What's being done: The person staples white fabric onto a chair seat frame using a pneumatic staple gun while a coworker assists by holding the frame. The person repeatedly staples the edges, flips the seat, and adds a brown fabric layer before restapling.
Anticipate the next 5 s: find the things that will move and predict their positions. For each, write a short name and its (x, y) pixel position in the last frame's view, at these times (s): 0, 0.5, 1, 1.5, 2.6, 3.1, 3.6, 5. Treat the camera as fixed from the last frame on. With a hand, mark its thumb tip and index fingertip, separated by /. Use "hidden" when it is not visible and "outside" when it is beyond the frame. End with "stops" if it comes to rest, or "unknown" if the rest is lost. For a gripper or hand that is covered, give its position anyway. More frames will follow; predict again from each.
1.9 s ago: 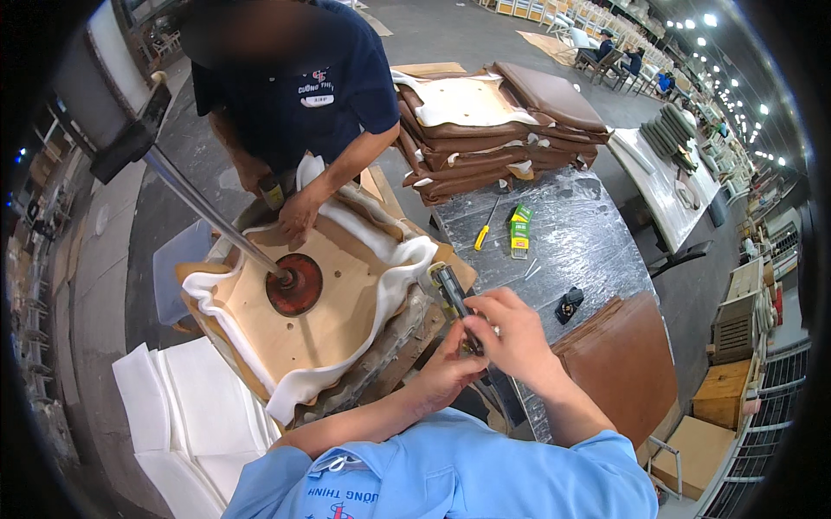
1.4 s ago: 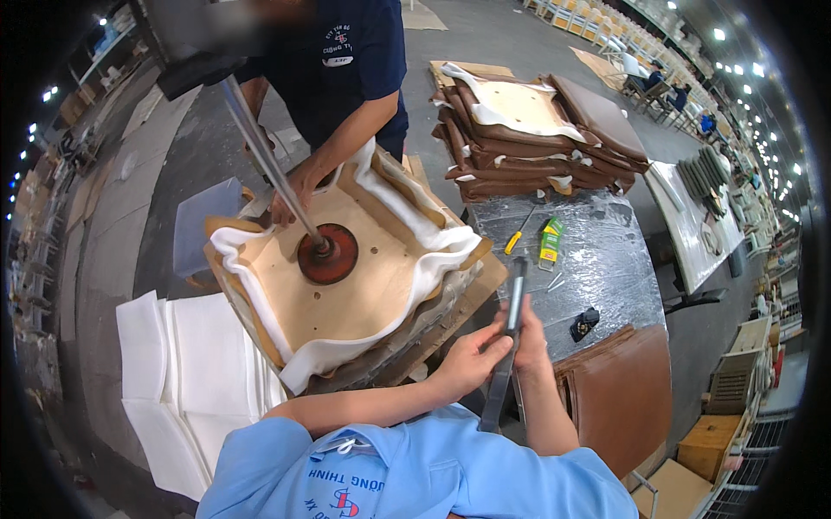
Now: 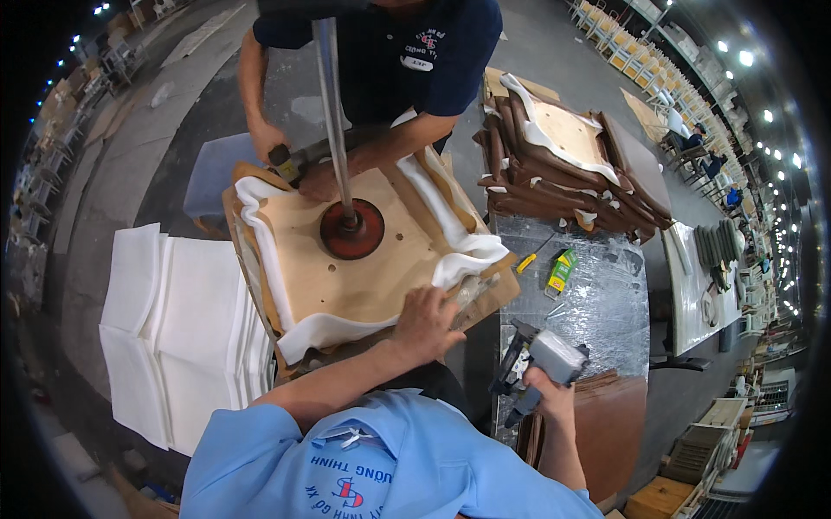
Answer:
gray pneumatic staple gun: (543, 361) (506, 320) (489, 304) (469, 273) (461, 291) (460, 291) (459, 307) (469, 318)
left hand: (461, 338)/(457, 307) (439, 305)/(431, 295) (437, 288)/(428, 284) (439, 280)/(431, 276) (389, 347)/(381, 330) (379, 338)/(371, 331) (375, 327)/(369, 325) (430, 302)/(421, 290)
right hand: (524, 374)/(536, 348) (487, 336)/(494, 311) (472, 315)/(476, 302) (456, 285)/(460, 279) (446, 301)/(451, 293) (443, 303)/(449, 287) (444, 318)/(450, 308) (447, 329)/(453, 321)

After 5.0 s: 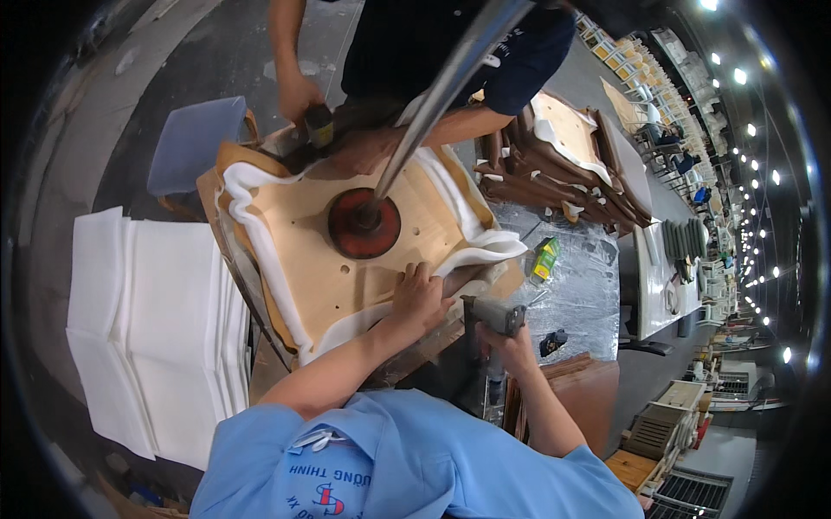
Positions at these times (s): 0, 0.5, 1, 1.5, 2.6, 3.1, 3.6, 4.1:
gray pneumatic staple gun: (492, 320) (486, 280) (481, 271) (480, 276) (476, 282) (480, 287) (470, 284) (473, 288)
left hand: (450, 300)/(439, 288) (448, 281)/(440, 276) (448, 283)/(440, 277) (447, 283)/(440, 281) (438, 283)/(430, 277) (441, 295)/(434, 289) stops
right hand: (471, 331)/(475, 321) (472, 291)/(472, 279) (466, 282)/(468, 268) (465, 289)/(465, 276) (462, 292)/(465, 279) (465, 300)/(468, 287) stops

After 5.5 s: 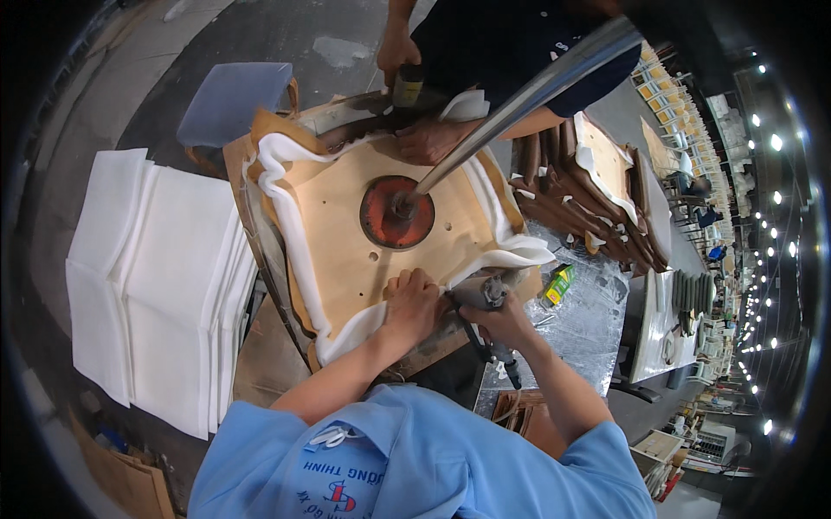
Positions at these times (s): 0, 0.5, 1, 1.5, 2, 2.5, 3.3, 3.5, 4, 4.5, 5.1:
gray pneumatic staple gun: (478, 300) (470, 307) (472, 311) (472, 311) (462, 309) (457, 314) (469, 319) (462, 321) (450, 322) (445, 350) (465, 374)
left hand: (442, 303)/(433, 297) (438, 304)/(429, 301) (437, 307)/(425, 301) (430, 310)/(422, 304) (426, 306)/(422, 300) (423, 305)/(421, 302) (425, 303)/(417, 264) (424, 302)/(416, 264) (418, 298)/(415, 264) (305, 290)/(309, 274) (314, 325)/(319, 301)
right hand: (463, 310)/(467, 299) (456, 319)/(461, 309) (457, 323)/(458, 309) (453, 321)/(458, 307) (446, 324)/(453, 309) (441, 328)/(445, 309) (447, 333)/(453, 319) (443, 333)/(448, 319) (432, 334)/(438, 319) (432, 356)/(448, 322) (444, 385)/(464, 348)

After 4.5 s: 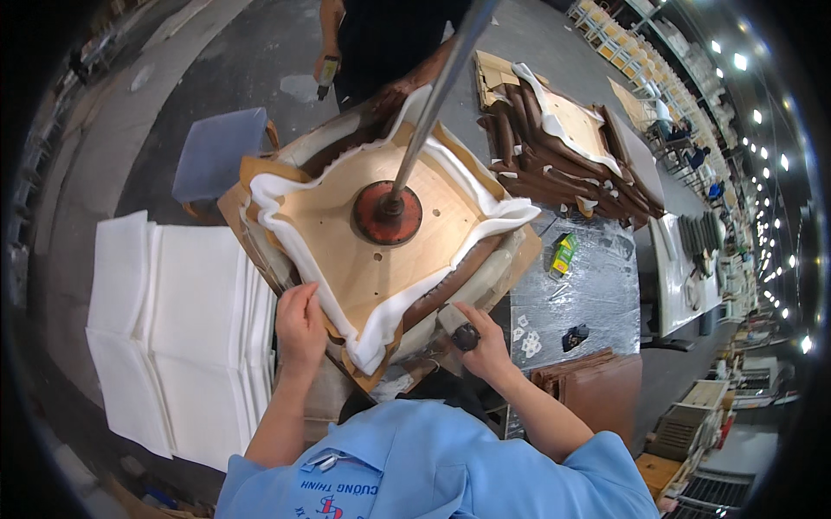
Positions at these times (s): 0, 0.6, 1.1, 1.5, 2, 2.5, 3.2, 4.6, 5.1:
gray pneumatic staple gun: (458, 331) (482, 348) (482, 343) (480, 336) (485, 326) (478, 300) (473, 319) (442, 332) (409, 316)
left hand: (317, 299)/(319, 285) (332, 332)/(332, 308) (376, 333)/(375, 318) (440, 317)/(435, 307) (446, 303)/(438, 302) (449, 298)/(441, 299) (434, 270)/(427, 277) (374, 306)/(365, 306) (384, 307)/(378, 308)
right hand: (447, 339)/(456, 303) (464, 362)/(476, 325) (460, 349)/(477, 321) (461, 344)/(475, 315) (470, 336)/(477, 315) (463, 309)/(467, 304) (455, 328)/(466, 306) (422, 336)/(432, 327) (390, 317)/(395, 322)

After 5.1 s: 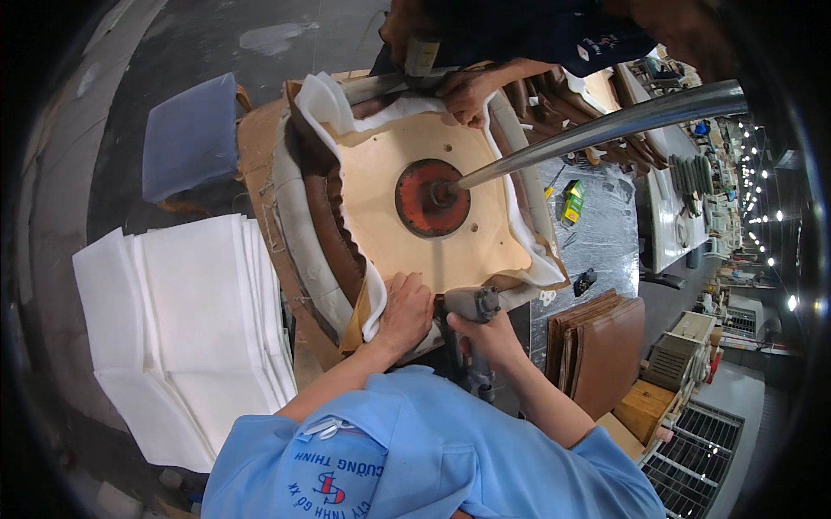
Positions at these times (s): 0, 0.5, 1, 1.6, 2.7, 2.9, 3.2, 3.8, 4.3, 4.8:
gray pneumatic staple gun: (467, 311) (465, 309) (503, 323) (508, 318) (521, 290) (515, 290) (509, 291) (505, 287) (500, 293) (502, 295)
left hand: (433, 299)/(426, 301) (435, 299)/(428, 300) (464, 292)/(459, 280) (484, 287)/(478, 276) (479, 289)/(473, 280) (480, 286)/(474, 278) (482, 284)/(475, 280) (475, 284)/(469, 278) (470, 289)/(465, 281) (463, 292)/(457, 279)
right hand: (449, 316)/(452, 318) (443, 312)/(449, 318) (483, 327)/(490, 320) (489, 320)/(495, 313) (501, 295)/(508, 290) (497, 298)/(504, 288) (491, 299)/(500, 285) (486, 297)/(495, 287) (483, 305)/(492, 298) (485, 303)/(493, 297)

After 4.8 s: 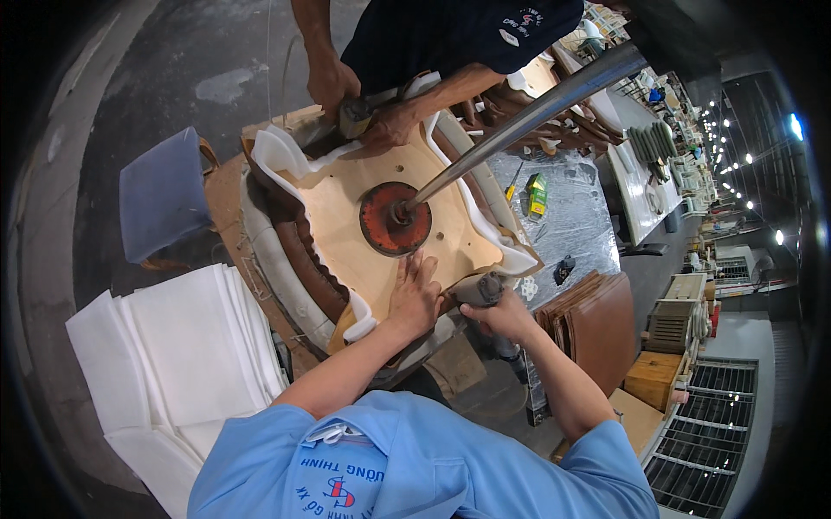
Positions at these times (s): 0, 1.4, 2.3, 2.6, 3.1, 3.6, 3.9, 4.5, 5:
gray pneumatic staple gun: (478, 297) (459, 308) (458, 304) (452, 312) (512, 349) (544, 285) (538, 270) (539, 279) hidden
left hand: (441, 302)/(434, 291) (427, 301)/(424, 293) (437, 344)/(433, 313) (433, 349)/(431, 325) (437, 364)/(447, 332) (417, 356)/(422, 319) (416, 360)/(421, 322) (430, 349)/(432, 316) (444, 338)/(434, 316)
right hand: (462, 308)/(470, 300) (443, 318)/(451, 312) (442, 313)/(447, 312) (437, 320)/(443, 316) (487, 348)/(503, 328) (526, 284)/(526, 284) (527, 262)/(526, 262) (539, 234)/(541, 232) (482, 207)/(489, 194)

